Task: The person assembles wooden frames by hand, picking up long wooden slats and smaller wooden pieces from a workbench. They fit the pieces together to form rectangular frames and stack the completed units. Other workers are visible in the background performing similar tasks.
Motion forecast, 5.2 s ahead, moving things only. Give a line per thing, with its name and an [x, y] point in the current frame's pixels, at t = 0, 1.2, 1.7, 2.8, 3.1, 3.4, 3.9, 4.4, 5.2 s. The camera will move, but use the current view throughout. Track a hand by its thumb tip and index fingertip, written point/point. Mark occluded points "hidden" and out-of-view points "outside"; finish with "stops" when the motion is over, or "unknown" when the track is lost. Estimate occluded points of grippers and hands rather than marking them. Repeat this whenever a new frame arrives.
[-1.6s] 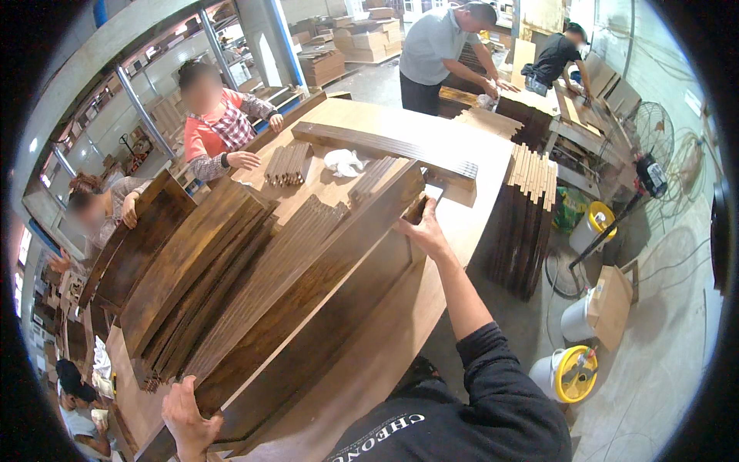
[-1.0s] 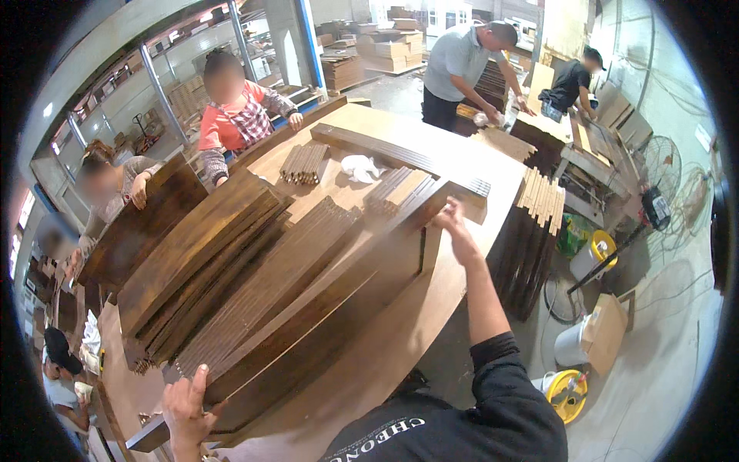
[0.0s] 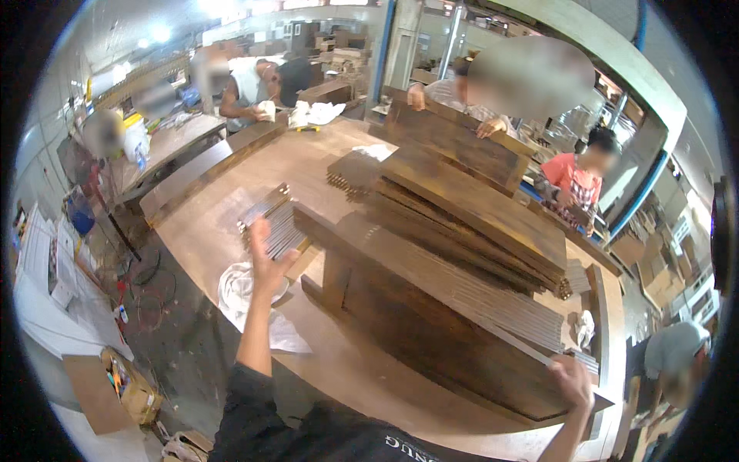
dark wooden framed panel: [433, 341] [399, 315] [420, 327] [444, 407] [447, 422] [519, 381] [456, 378] [391, 331] [498, 395]
long dark wooden slat: [439, 289] [412, 277] [433, 299] [430, 446] [421, 461] [475, 425] hidden hidden hidden
left hand: [308, 253]/[280, 221] [317, 226]/[301, 212] [391, 230]/[383, 215] [403, 343]/[414, 322] [421, 361]/[423, 341] [462, 332]/[479, 291] [453, 370]/[465, 350] [461, 384]/[462, 363] [504, 396]/[507, 369]
right hand: [553, 367]/[556, 364] [434, 322]/[451, 313] [537, 323]/[541, 316] outside/[466, 449] outside/[459, 454] [495, 437]/[496, 413] [431, 427]/[435, 416] [538, 444]/[547, 439] [556, 439]/[577, 431]

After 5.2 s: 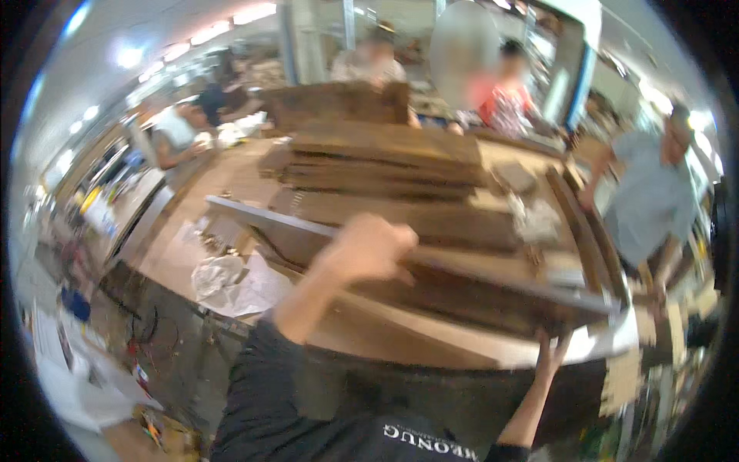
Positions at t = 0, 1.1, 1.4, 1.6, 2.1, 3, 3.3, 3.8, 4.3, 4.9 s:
dark wooden framed panel: [427, 291] [347, 253] [347, 243] [349, 245] [347, 234] [311, 307] [343, 347] [368, 350] [383, 357] [416, 417]
long dark wooden slat: hidden [350, 303] [352, 296] [349, 297] [363, 288] [352, 298] [348, 301] [372, 300] [400, 310] [429, 381]
white rag: [233, 284] [233, 284] [218, 289] [241, 297] [323, 280] [306, 342] [183, 349] [296, 349] [175, 247] hidden
left hand: [406, 278]/[397, 251] [379, 282]/[367, 239] [220, 289]/[201, 286] [228, 301]/[217, 294] [305, 282]/[304, 273] [301, 353]/[296, 341] [171, 347]/[158, 335] [296, 360]/[292, 344] [185, 265]/[179, 248] [358, 365]/[365, 335]
right hand: [539, 331]/[562, 316] [461, 286]/[483, 251] [419, 254]/[438, 226] [374, 234]/[389, 202] [375, 226]/[388, 197] [386, 363]/[370, 328] [387, 407]/[374, 379] [379, 400]/[365, 374] [392, 418]/[418, 419] [418, 454]/[409, 442]

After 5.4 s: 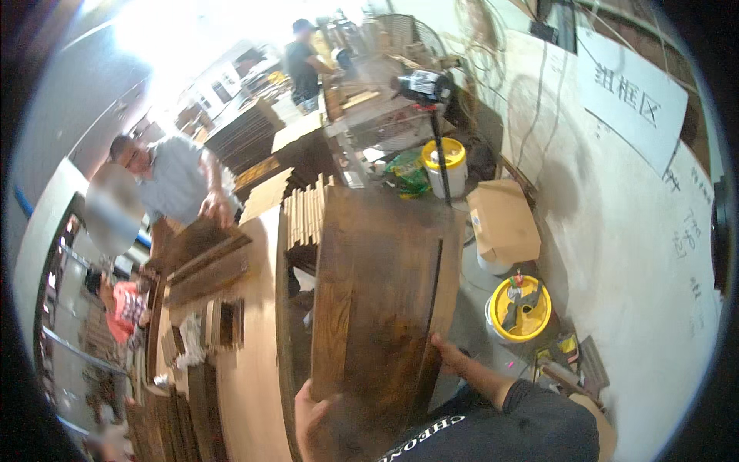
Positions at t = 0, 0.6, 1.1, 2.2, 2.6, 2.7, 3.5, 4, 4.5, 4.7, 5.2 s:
dark wooden framed panel: [379, 318] [427, 264] [387, 203] [356, 215] [361, 216] [361, 216] hidden hidden hidden hidden hidden
long dark wooden slat: hidden hidden hidden [222, 445] [222, 445] [222, 445] [222, 445] [235, 449] [245, 445] [230, 449] [218, 455]
short wooden piece with dowels: hidden hidden hidden [239, 320] [239, 320] [239, 320] [239, 320] [239, 320] [239, 323] [213, 365] [200, 400]
left hand: [340, 394]/[329, 383] [429, 317]/[421, 303] [418, 253]/[407, 234] [375, 241]/[373, 242] [403, 362]/[410, 363] [401, 384]/[412, 386] [329, 459]/[336, 460] [252, 456]/[234, 454] [252, 442]/[244, 443] [253, 430]/[227, 430] [229, 405]/[226, 405]
right hand: [434, 334]/[417, 339] [458, 190]/[444, 201] [381, 139]/[380, 160] [358, 216]/[361, 223] [390, 282]/[399, 274] [362, 306]/[370, 297] [227, 379]/[217, 360] [248, 378]/[240, 372] [256, 338]/[242, 336] [230, 367]/[215, 357] [204, 396]/[195, 383]

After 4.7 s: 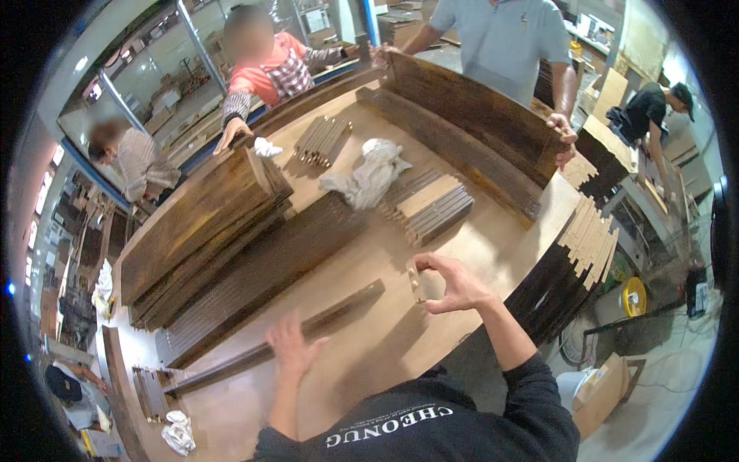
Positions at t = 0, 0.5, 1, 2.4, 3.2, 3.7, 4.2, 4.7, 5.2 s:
long dark wooden slat: [283, 344] [263, 346] [274, 344] [277, 341] [271, 346] [287, 348] [292, 346] [323, 348] [315, 348]
short wooden piece with dowels: [417, 285] [337, 295] [351, 265] [356, 271] [389, 291] [448, 239] [437, 265] [474, 232] [460, 232]
thin dark wooden panel: [191, 219] [191, 219] [191, 219] [191, 219] [191, 219] [176, 228] [181, 240] [188, 245] [266, 336]
left hand: [329, 341]/[299, 310] [355, 318]/[348, 308] [351, 280]/[342, 278] [353, 282]/[342, 276] [376, 298]/[376, 285] [197, 229]/[181, 213] [215, 238]/[210, 225] [198, 220]/[191, 229] [283, 322]/[246, 321]
right hand: [428, 304]/[415, 262] [351, 298]/[350, 260] [387, 290]/[386, 279] [384, 289]/[381, 277] [391, 299]/[413, 246] [435, 247]/[462, 208] [486, 218]/[465, 213] [456, 241]/[481, 215] [447, 240]/[477, 199]

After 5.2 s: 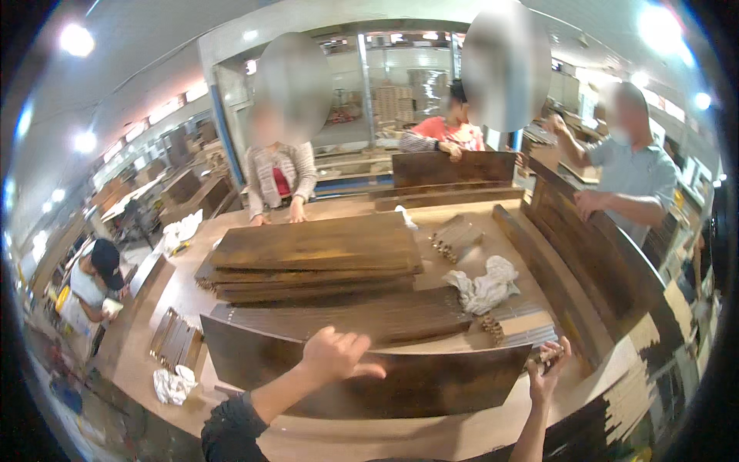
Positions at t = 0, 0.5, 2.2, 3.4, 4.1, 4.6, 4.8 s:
long dark wooden slat: [378, 403] [380, 399] [419, 399] [361, 401] [327, 413] [315, 406] [315, 406]
thin dark wooden panel: [364, 375] [432, 362] [441, 383] [344, 401] [370, 376] [380, 372] [385, 376]
left hand: [383, 371]/[351, 355] [367, 371]/[330, 365] [358, 397]/[344, 388] [226, 391]/[200, 379] [258, 396]/[239, 377] [246, 400]/[235, 383] [243, 398]/[234, 378]
right hand: [530, 362]/[564, 338] [526, 366]/[558, 337] [536, 353]/[554, 341] [555, 330]/[566, 324] [546, 325]/[555, 323] [550, 328]/[563, 320] [559, 328]/[571, 318]

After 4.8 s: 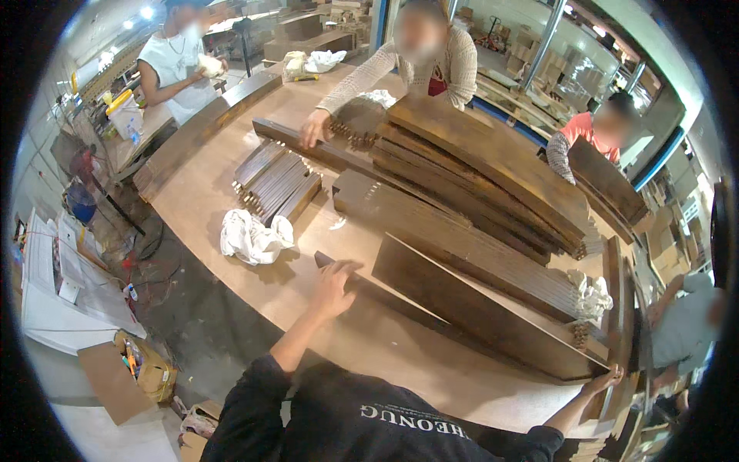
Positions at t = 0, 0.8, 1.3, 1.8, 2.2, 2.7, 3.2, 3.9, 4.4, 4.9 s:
long dark wooden slat: [433, 327] [433, 336] [431, 339] [432, 348] [443, 360] [435, 352] [428, 345] [431, 341] [434, 336] [439, 332]
thin dark wooden panel: [479, 318] [472, 327] [468, 325] [473, 326] [494, 334] [477, 335] [469, 322] [470, 319] [474, 334] [473, 327]
left hand: [359, 290]/[361, 263] [406, 258]/[394, 229] [408, 256]/[399, 234] [405, 251]/[400, 231] [378, 240]/[373, 221] [376, 255]/[373, 241] [401, 249]/[399, 237] [374, 245]/[382, 238] [279, 245]/[275, 241] [285, 224]/[282, 221]

